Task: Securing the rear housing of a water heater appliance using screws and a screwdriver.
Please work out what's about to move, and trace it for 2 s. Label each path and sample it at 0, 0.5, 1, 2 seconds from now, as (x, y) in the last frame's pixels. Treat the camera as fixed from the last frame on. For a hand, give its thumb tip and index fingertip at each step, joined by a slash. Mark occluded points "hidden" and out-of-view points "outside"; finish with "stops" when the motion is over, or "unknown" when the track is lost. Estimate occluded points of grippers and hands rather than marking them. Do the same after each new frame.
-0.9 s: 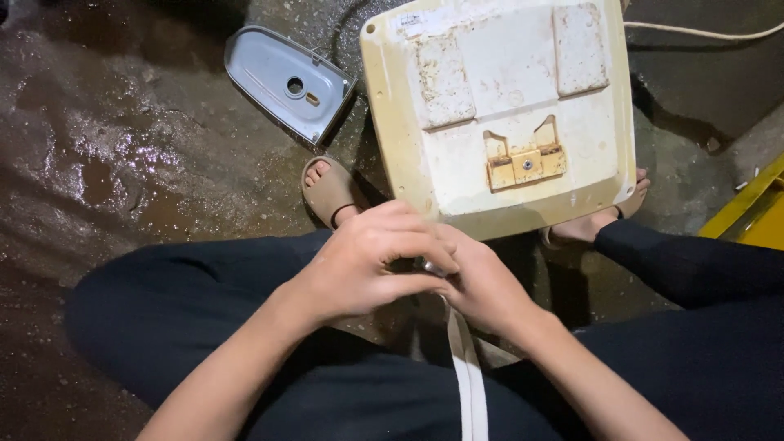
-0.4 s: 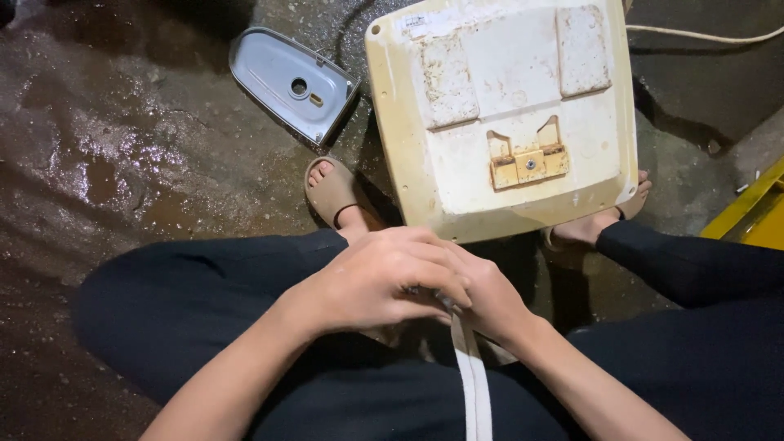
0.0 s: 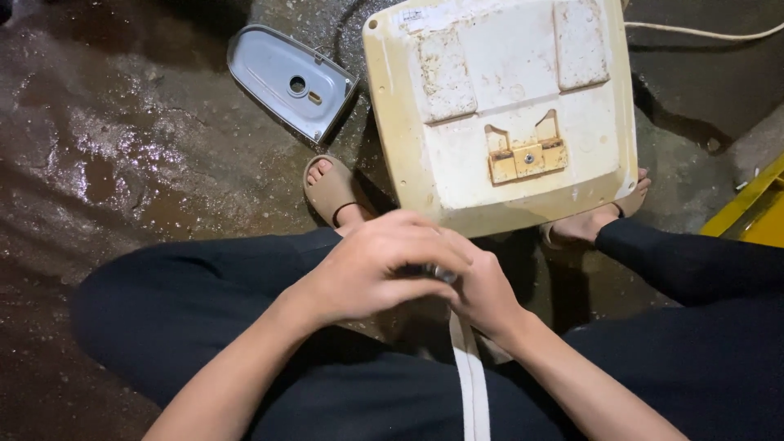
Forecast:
left hand: (451, 296)/(462, 277) (447, 259)/(450, 237) (454, 282)/(452, 269) (442, 302)/(439, 270)
right hand: (410, 284)/(420, 246) (434, 274)/(425, 241) (408, 267)/(437, 254) (421, 281)/(423, 245)

